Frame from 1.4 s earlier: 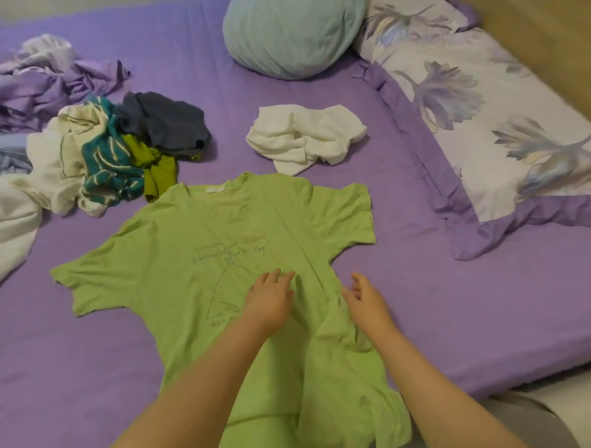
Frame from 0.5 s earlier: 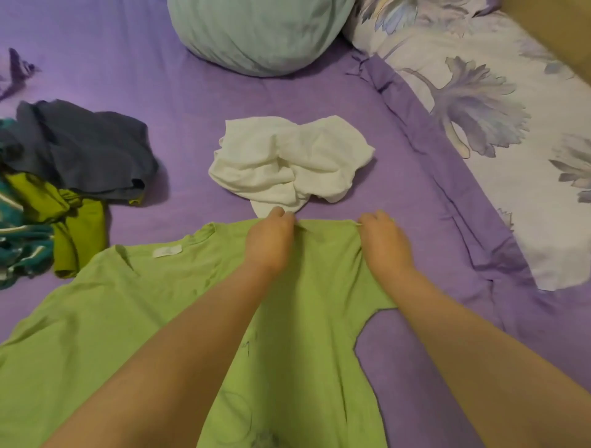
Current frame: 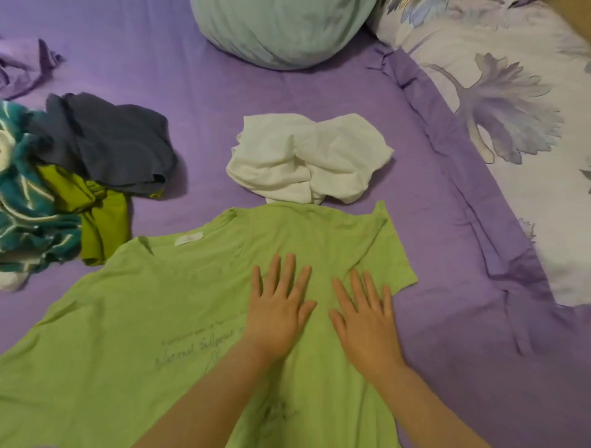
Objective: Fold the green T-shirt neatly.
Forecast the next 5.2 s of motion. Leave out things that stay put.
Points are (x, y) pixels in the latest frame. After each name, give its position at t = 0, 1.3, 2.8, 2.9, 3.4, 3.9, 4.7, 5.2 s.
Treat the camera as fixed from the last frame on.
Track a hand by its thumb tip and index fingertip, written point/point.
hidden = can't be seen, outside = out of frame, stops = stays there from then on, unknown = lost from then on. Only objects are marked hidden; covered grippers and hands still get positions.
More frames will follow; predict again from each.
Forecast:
green T-shirt: (226, 369) (247, 385) (206, 383) (206, 381) (206, 382) (232, 367) (220, 365) (216, 368)
left hand: (313, 302)/(304, 274) (167, 338)/(153, 301) outside outside (26, 323)/(46, 312) (125, 350)/(98, 315) (335, 282)/(332, 244) (297, 233)/(275, 228)
right hand: (335, 312)/(340, 288) (178, 340)/(186, 298) (59, 365)/(64, 320) (56, 371)/(61, 323) (124, 302)/(125, 300) (173, 312)/(173, 283) (378, 256)/(391, 219) (318, 314)/(315, 275)

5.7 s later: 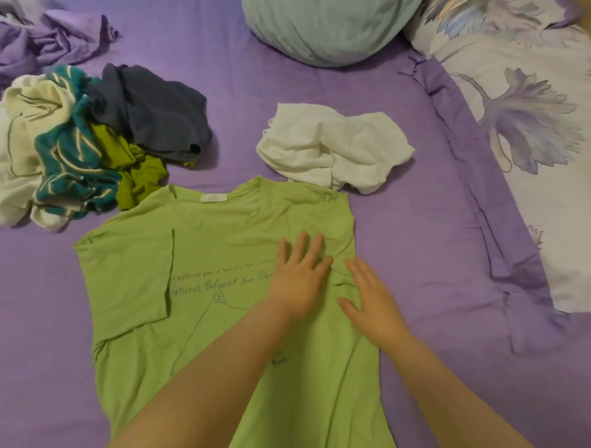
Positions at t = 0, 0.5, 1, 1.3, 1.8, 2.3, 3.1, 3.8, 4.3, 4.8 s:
green T-shirt: (231, 337) (234, 364) (237, 392) (250, 394) (255, 406) (263, 411) (250, 406) (254, 414) (240, 443) outside
left hand: (327, 273)/(333, 249) (350, 349)/(383, 335) (384, 383)/(383, 372) (384, 388)/(394, 381) (385, 394)/(389, 383) (414, 384)/(418, 375) outside/(312, 440) outside outside outside
right hand: (338, 295)/(347, 256) (360, 408)/(371, 378) outside outside outside outside outside outside outside outside

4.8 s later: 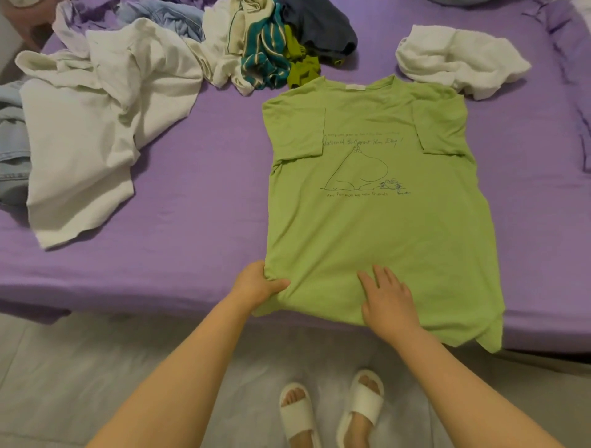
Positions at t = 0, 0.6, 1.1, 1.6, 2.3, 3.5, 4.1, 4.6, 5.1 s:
green T-shirt: (379, 205) (379, 212) (387, 214) (386, 205) (384, 186) (364, 139) (360, 142) (366, 144) (366, 139)
left hand: (290, 281)/(280, 273) (285, 292)/(271, 289) (310, 287)/(316, 287) (347, 279)/(356, 242) (345, 249)/(325, 231) (316, 84)/(309, 91) (379, 118)/(379, 115) (393, 99)/(382, 85) (375, 75)/(371, 77)
right hand: (367, 299)/(361, 267) (398, 322)/(394, 287) (323, 333)/(333, 303) (362, 285)/(362, 284) (431, 249)/(424, 240) (417, 93)/(414, 93) (400, 134)/(401, 106) (448, 80)/(451, 87) (463, 95)/(465, 101)

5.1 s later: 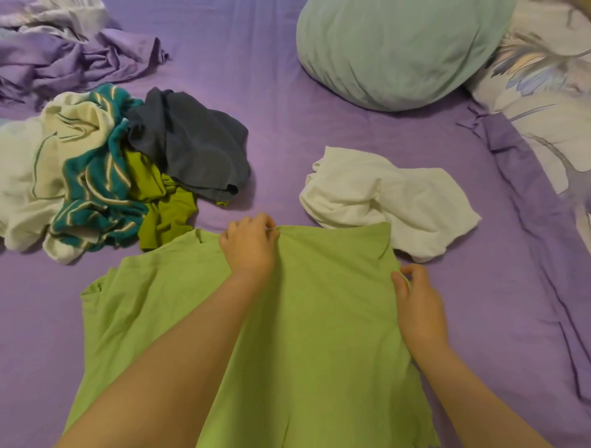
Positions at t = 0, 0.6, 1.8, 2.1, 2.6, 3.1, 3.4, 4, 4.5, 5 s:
green T-shirt: (259, 342) (265, 343) (230, 337) (240, 334) (251, 347) (239, 350) (236, 349) (235, 353) (179, 366) (184, 359)
left hand: (273, 227)/(269, 226) (182, 291)/(182, 272) (109, 266)/(112, 268) (66, 261)/(77, 261) (105, 405)/(90, 402) (122, 439)/(129, 382) outside/(292, 403) (345, 433)/(330, 393) (220, 344)/(247, 349) (212, 389)/(207, 352)
right hand: (397, 271)/(401, 273) (248, 295)/(258, 265) (183, 266)/(179, 258) (169, 288)/(178, 253) (141, 441)/(173, 400) outside/(250, 423) (338, 421)/(346, 403) (378, 393)/(417, 349) (220, 388)/(223, 337) (241, 293)/(215, 295)

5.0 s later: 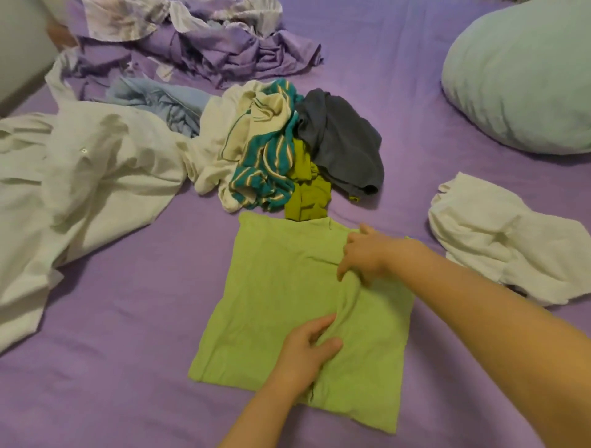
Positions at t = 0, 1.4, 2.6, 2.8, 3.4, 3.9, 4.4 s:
green T-shirt: (309, 314) (272, 309) (282, 362) (284, 361) (397, 382) outside outside
left hand: (338, 344)/(332, 315) (251, 387)/(266, 362) (246, 305)/(258, 281) (257, 337)/(226, 304) (335, 319)/(327, 305) (556, 326)/(522, 289) (546, 365)/(533, 329)
right hand: (362, 278)/(336, 273) (287, 402)/(292, 372) (344, 321)/(357, 307) (336, 350)/(374, 331) (458, 367)/(465, 347) outside (584, 368)/(583, 341)

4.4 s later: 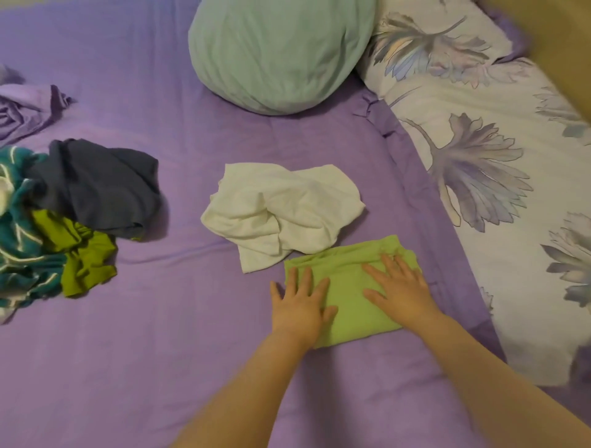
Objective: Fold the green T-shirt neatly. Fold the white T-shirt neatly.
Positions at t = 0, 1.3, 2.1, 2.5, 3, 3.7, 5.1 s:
white T-shirt: (281, 211) (135, 254) hidden hidden hidden hidden hidden
left hand: (332, 303)/(324, 275) outside unknown
right hand: (362, 287)/(364, 262) outside unknown

